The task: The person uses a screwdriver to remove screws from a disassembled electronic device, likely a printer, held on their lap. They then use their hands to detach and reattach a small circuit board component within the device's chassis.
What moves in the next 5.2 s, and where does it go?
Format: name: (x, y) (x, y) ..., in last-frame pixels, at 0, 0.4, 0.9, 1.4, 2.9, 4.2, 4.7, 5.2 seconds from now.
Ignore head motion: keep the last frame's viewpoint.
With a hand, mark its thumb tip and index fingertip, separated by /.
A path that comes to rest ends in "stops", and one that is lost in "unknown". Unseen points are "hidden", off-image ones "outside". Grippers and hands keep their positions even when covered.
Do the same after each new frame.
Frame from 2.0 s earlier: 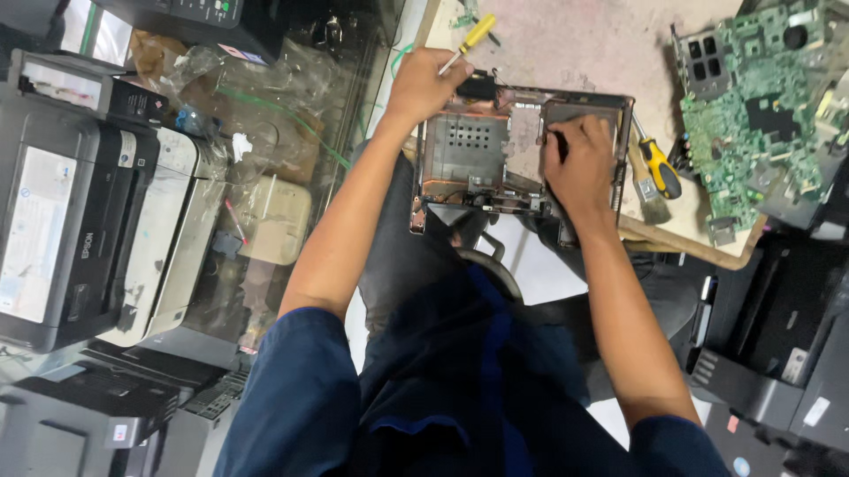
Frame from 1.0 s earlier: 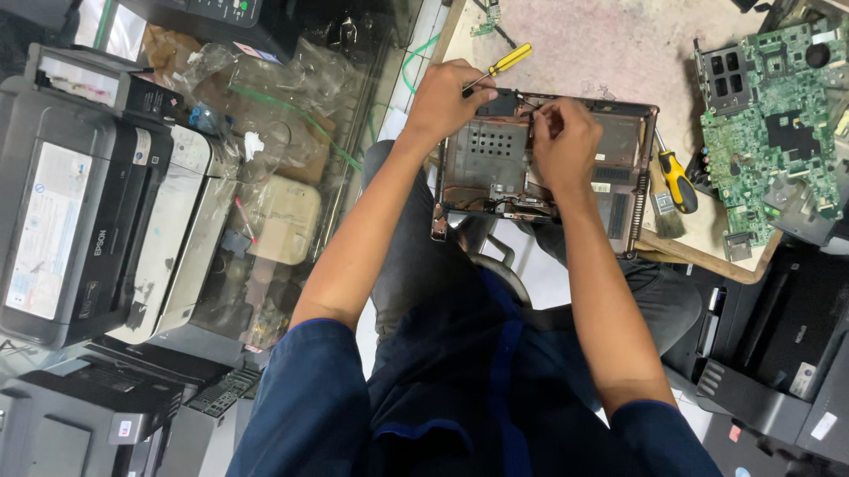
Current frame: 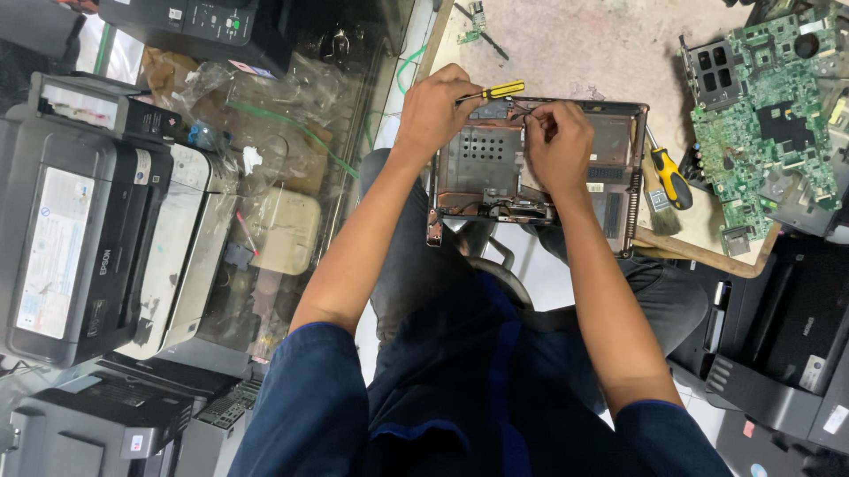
thin yellow-handled screwdriver: (484, 94) (487, 100) (488, 94) (490, 94) (474, 80) (476, 88) (474, 82) (474, 76)
left hand: (483, 100)/(481, 93) (475, 104)/(484, 94) (480, 98)/(484, 89) (479, 99)/(482, 91) (480, 96)/(470, 90) (480, 104)/(471, 96) (483, 107)/(474, 93) (485, 108)/(469, 77)

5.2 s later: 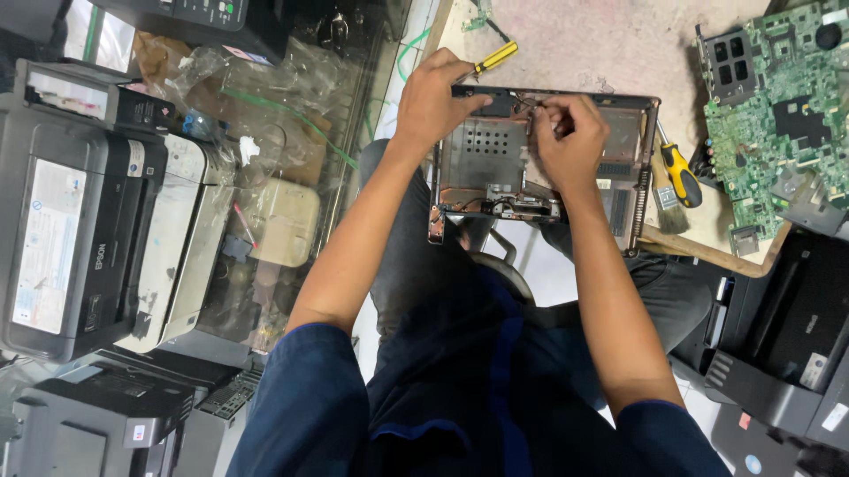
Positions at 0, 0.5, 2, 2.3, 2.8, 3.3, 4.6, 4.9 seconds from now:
thin yellow-handled screwdriver: (479, 68) (533, 119) (588, 111) (586, 110) (585, 110) (582, 108) (620, 140) (614, 142)
left hand: (490, 102)/(474, 69) (514, 135)/(526, 120) (449, 71)/(466, 75) (462, 58)/(469, 61) (464, 75)/(476, 73) (473, 70)/(475, 64) (494, 116)/(497, 114) (494, 117)/(495, 117)
right hand: (544, 109)/(543, 107) (579, 95)/(569, 85) (629, 116)/(619, 117) (628, 114)/(616, 115) (627, 112)/(612, 114) (626, 113)/(613, 112) (684, 147)/(664, 142) (680, 149)/(661, 145)

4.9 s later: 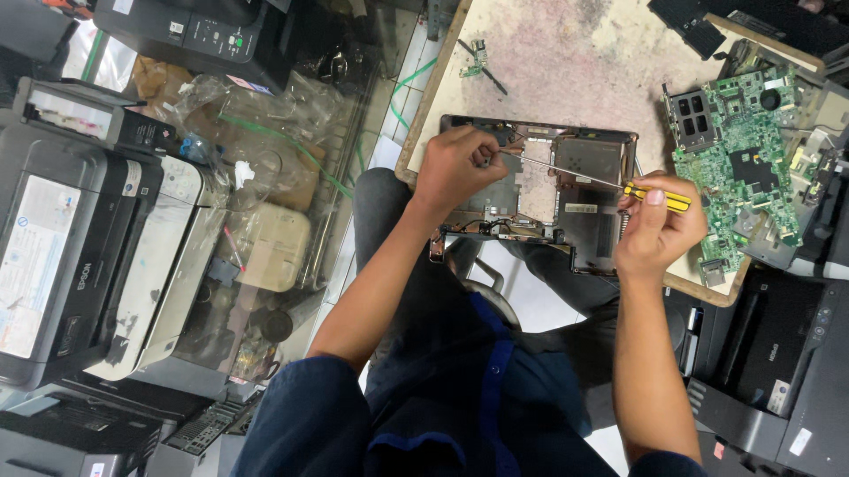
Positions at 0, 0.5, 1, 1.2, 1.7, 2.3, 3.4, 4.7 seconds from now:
thin yellow-handled screwdriver: (601, 182) (585, 192) (593, 180) (597, 172) (612, 143) (626, 172) (693, 206) (719, 249)
left hand: (491, 155)/(493, 155) (483, 171)/(488, 171) (489, 160)/(497, 155) (492, 156)/(498, 141) (499, 174)/(508, 148) (516, 159)/(524, 170) (542, 164)/(545, 168) (548, 183)/(563, 173)
right hand: (659, 190)/(641, 185) (632, 188)/(617, 190) (642, 177)/(627, 184) (649, 169)/(633, 176) (656, 134)/(645, 141) (674, 170)/(665, 174) (760, 213)/(738, 215) (795, 267)/(771, 262)

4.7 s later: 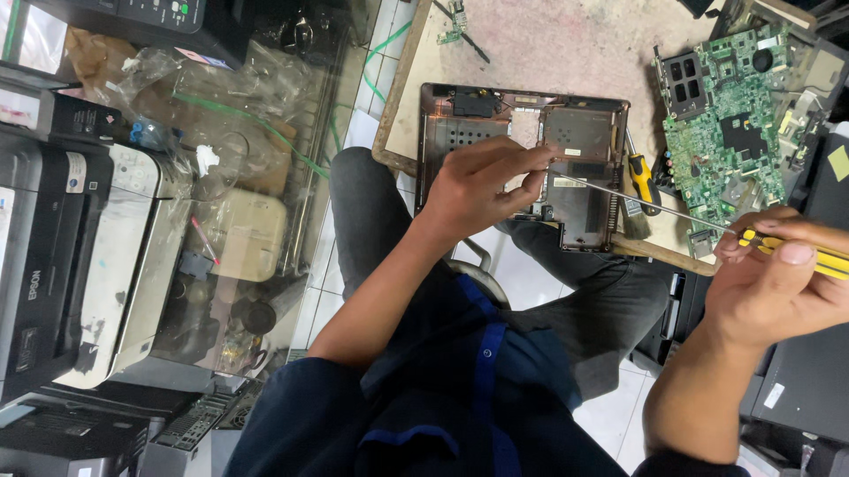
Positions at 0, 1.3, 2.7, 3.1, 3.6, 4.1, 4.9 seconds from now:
thin yellow-handled screwdriver: (716, 227) (616, 143) (570, 94) (566, 91) (549, 68) (553, 63) (545, 59)
left hand: (538, 162)/(554, 152) (484, 120)/(493, 97) (486, 139)/(491, 113) (486, 138)/(490, 113) (487, 143)/(492, 114) stops
right hand: (797, 244)/(769, 238) (676, 139)/(655, 144) (603, 79)/(600, 86) (596, 74)/(593, 83) (555, 56)/(560, 54) (563, 36)/(585, 47) (547, 62)/(552, 44)

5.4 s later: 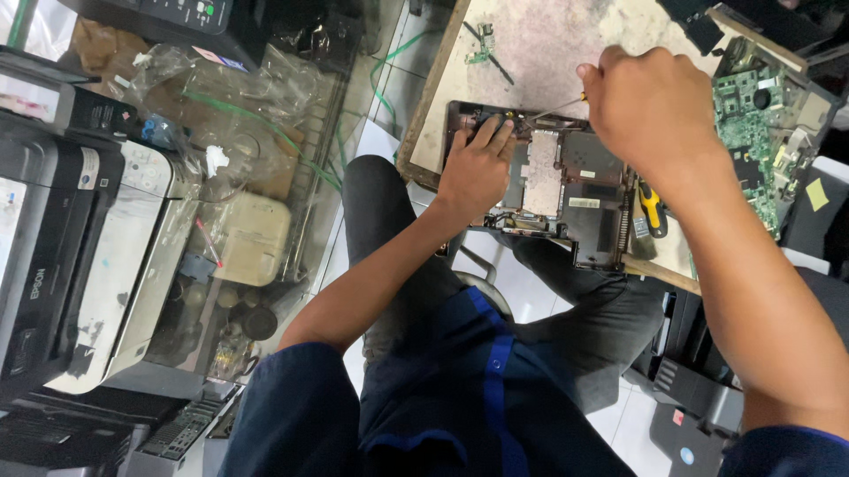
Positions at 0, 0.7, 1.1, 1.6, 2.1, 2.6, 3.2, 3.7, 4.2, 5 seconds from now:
thin yellow-handled screwdriver: (578, 99) (569, 98) (573, 101) (577, 96) (567, 107) (568, 113) (590, 102) (564, 101) hidden hidden
right hand: (589, 70)/(618, 74) (574, 76)/(599, 73) (582, 103)/(581, 94) (576, 86)/(618, 74) (567, 99)/(596, 91) (580, 118)/(573, 107) (594, 115)/(602, 93) (569, 103)/(571, 104) (586, 89)/(610, 81) (566, 84)/(590, 78)

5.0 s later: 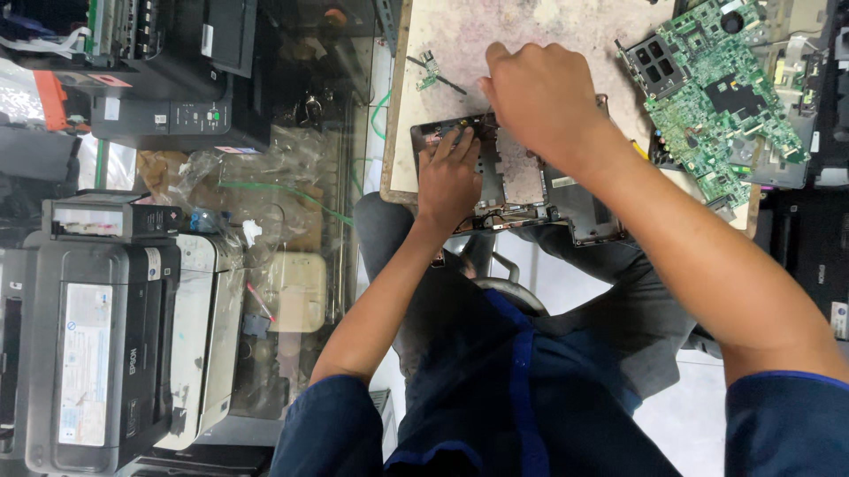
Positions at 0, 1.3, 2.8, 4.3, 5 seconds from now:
thin yellow-handled screwdriver: hidden (499, 86) hidden (561, 125) (559, 125)
left hand: (470, 173)/(477, 142) (491, 170)/(478, 139) (494, 167)/(477, 133) (462, 105)/(458, 98) (446, 105)/(454, 94)
right hand: (487, 81)/(508, 69) (506, 90)/(509, 84) (505, 56)/(532, 49) (595, 125)/(580, 129) (593, 126)/(579, 130)

